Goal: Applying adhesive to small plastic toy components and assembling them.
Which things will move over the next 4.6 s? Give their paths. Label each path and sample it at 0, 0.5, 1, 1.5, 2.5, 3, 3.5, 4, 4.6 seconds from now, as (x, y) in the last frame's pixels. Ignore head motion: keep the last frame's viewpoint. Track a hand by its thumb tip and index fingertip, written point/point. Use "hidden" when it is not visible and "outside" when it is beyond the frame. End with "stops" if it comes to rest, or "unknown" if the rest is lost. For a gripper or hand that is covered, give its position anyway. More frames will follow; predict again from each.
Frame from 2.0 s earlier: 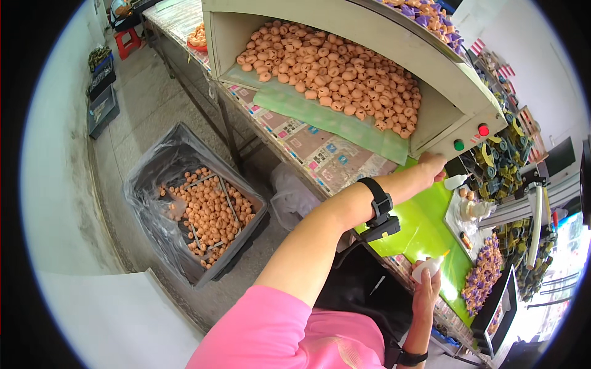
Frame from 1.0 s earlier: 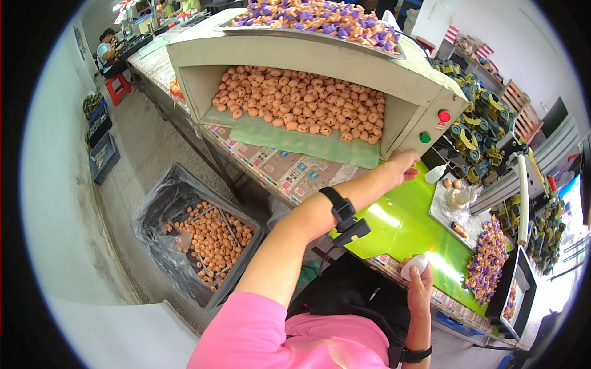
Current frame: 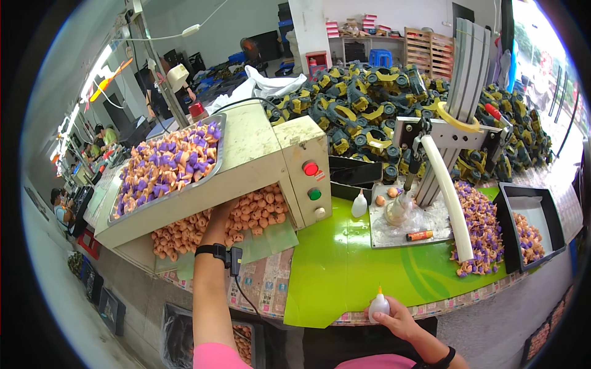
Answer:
white glue bottle with yellow nozzle: (379, 309) (380, 308) (383, 307) (384, 306) (382, 306) (398, 304) (441, 303) (449, 303) (442, 305)
peach plastic doll head: hidden hidden hidden hidden hidden (319, 271) (403, 291) (405, 294) (403, 298)
peach plastic doll head: hidden hidden hidden hidden hidden (312, 284) (353, 292) (392, 297) hidden
left hand: (229, 218)/(223, 214) (244, 191)/(239, 186) (318, 208)/(325, 215) (317, 210)/(323, 219) (225, 187)/(220, 181) (315, 266)/(325, 263) (395, 288)/(403, 283) (400, 294)/(406, 288) (395, 292)/(407, 291)
right hand: (375, 314)/(372, 301) (377, 312)/(372, 302) (380, 313)/(374, 300) (381, 310)/(376, 300) (378, 312)/(374, 302) (392, 313)/(390, 300) (428, 313)/(439, 293) (436, 311)/(449, 300) (432, 312)/(443, 300)

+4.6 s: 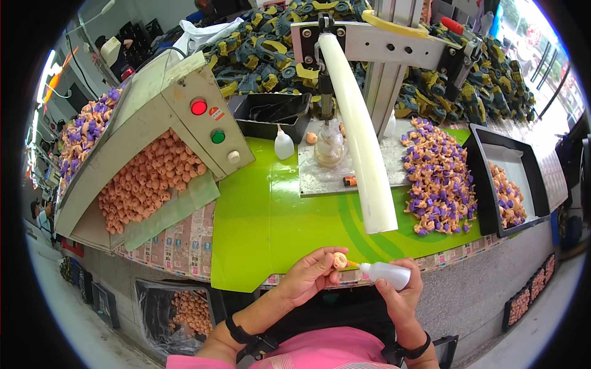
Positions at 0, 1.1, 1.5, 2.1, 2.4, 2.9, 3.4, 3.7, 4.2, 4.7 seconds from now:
white glue bottle with yellow nozzle: (388, 275) (386, 274) (388, 273) (389, 274) (390, 278) (393, 263) (359, 239) (357, 233) stops
peach plastic doll head: (339, 261) (341, 261) (340, 261) (341, 261) (340, 261) (337, 259) (318, 257) (318, 263) (320, 267) (331, 286)
left hand: (327, 254)/(345, 252) (330, 255)/(346, 252) (330, 254)/(346, 252) (331, 255)/(345, 252) (330, 257)/(341, 254) (330, 262)/(335, 253) (308, 259)/(315, 247) (302, 257)/(321, 256) (305, 258)/(325, 261) (315, 278)/(334, 281)
right hand: (375, 282)/(392, 266) (373, 281)/(389, 266) (376, 281)/(391, 265) (376, 281)/(392, 266) (377, 285)/(394, 271) (382, 269)/(396, 257) (351, 244)/(362, 226) (403, 230)/(411, 208) (424, 199)/(426, 187) (370, 291)/(361, 279)

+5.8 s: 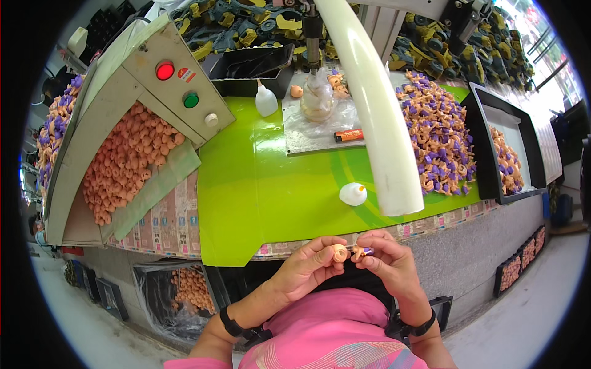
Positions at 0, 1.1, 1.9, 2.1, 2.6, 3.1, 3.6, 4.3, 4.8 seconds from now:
white glue bottle with yellow nozzle: (353, 194) (353, 194) (353, 194) (344, 189) (336, 181) (321, 182) (317, 178) stops
peach plastic doll head: (339, 253) (347, 256) (309, 231) (304, 230) (278, 199) (269, 185) (267, 158) (284, 136) (286, 128)
purple and peach doll body: (362, 253) (360, 254) (316, 222) (308, 219) (279, 187) (268, 172) (266, 145) (282, 124) (281, 117)
long white press lever: (377, 100) (377, 100) (377, 100) (377, 100) (377, 100) (377, 100) (377, 100) outside outside
left hand: (327, 249)/(343, 242) (345, 257)/(347, 253) (301, 232)/(309, 225) (296, 231)/(305, 221) (268, 198)/(282, 194) (260, 185)/(273, 180) (258, 159)/(270, 155) (278, 133)/(287, 131) (281, 125)/(289, 124)
right hand: (363, 260)/(359, 244) (361, 261)/(363, 249) (369, 211)/(377, 185) (342, 200)/(347, 178) (339, 196)/(344, 172) (326, 195)/(326, 170) (360, 143)/(388, 88) outside (327, 107)/(330, 94)

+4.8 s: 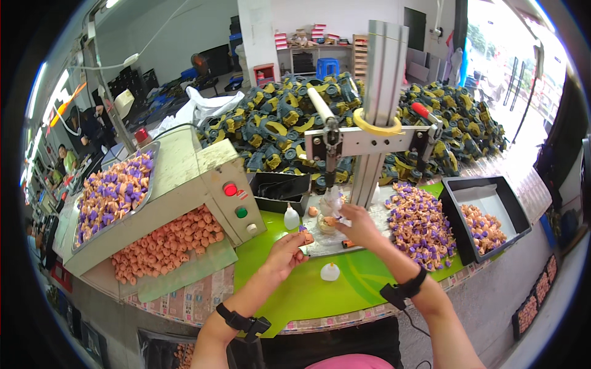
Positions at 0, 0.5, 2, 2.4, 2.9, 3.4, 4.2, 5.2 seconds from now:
peach plastic doll head: (306, 238) (302, 234) (332, 222) hidden hidden hidden hidden hidden
long white press lever: (319, 103) (319, 103) (333, 69) (350, 191) (353, 211) stops
small assembled doll figure: (331, 221) (445, 209) hidden hidden hidden hidden hidden hidden
left hand: (302, 235)/(308, 235) (298, 231)/(303, 231) (336, 223)/(330, 220) (316, 228)/(314, 222) (282, 282)/(281, 273) (311, 317)/(312, 308) (312, 314)/(311, 307) (315, 322)/(314, 315)
right hand: (335, 223)/(337, 213) (446, 212)/(448, 209) (327, 99)/(345, 69) (335, 268)/(339, 260) outside outside outside unknown

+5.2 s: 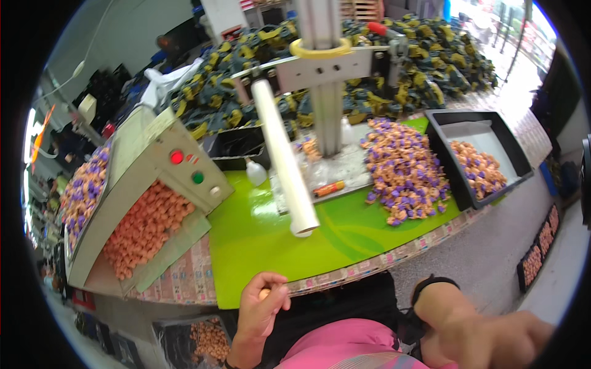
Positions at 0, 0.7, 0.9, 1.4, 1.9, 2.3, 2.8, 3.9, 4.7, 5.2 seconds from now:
white glue bottle with yellow nozzle: (300, 232) (300, 232) (300, 232) (300, 232) (300, 232) (300, 232) (301, 226) (334, 261) (335, 261) (341, 265)
peach plastic doll head: (264, 294) (264, 299) hidden hidden hidden (231, 307) (285, 262) (295, 264) stops
left hand: (284, 289)/(282, 281) (285, 291)/(285, 288) outside outside outside (227, 304)/(233, 297) (275, 261)/(283, 249) (288, 264)/(296, 254) stops

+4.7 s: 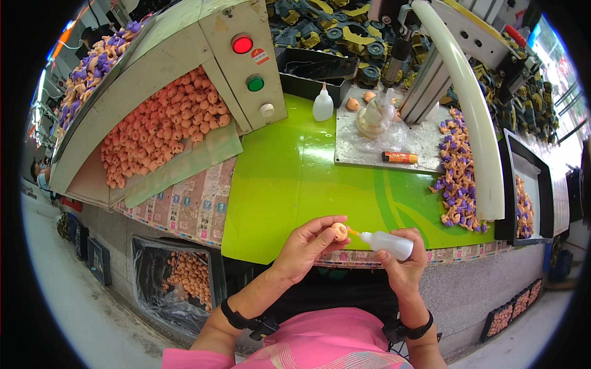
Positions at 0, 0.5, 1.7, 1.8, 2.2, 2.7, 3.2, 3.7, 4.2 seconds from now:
white glue bottle with yellow nozzle: (390, 244) (394, 252) (371, 207) stops
peach plastic doll head: (339, 232) (337, 231) (342, 237) (341, 240) (342, 245) (365, 248) (365, 253) (365, 256) (339, 242)
purple and peach doll body: hidden hidden hidden hidden (401, 216) (382, 247) (382, 251) (378, 254) (348, 234)
long white press lever: (473, 105) (473, 105) (473, 105) (473, 105) (473, 105) (473, 105) (473, 105) (473, 105) (401, 103)
left hand: (332, 229)/(343, 220) (330, 230)/(339, 218) (331, 238)/(340, 228) (333, 239)/(340, 230) (338, 244)/(343, 234) (356, 247)/(366, 236) (359, 254)/(366, 242) (359, 254)/(366, 250) (334, 241)/(341, 232)
right hand: (375, 254)/(393, 235) (378, 258)/(398, 242) (434, 190)/(442, 182) (431, 190)/(438, 184) (400, 220)/(405, 207) (382, 252)/(386, 236) (383, 257)/(386, 243) (378, 261)/(383, 247) (380, 231)/(385, 204)

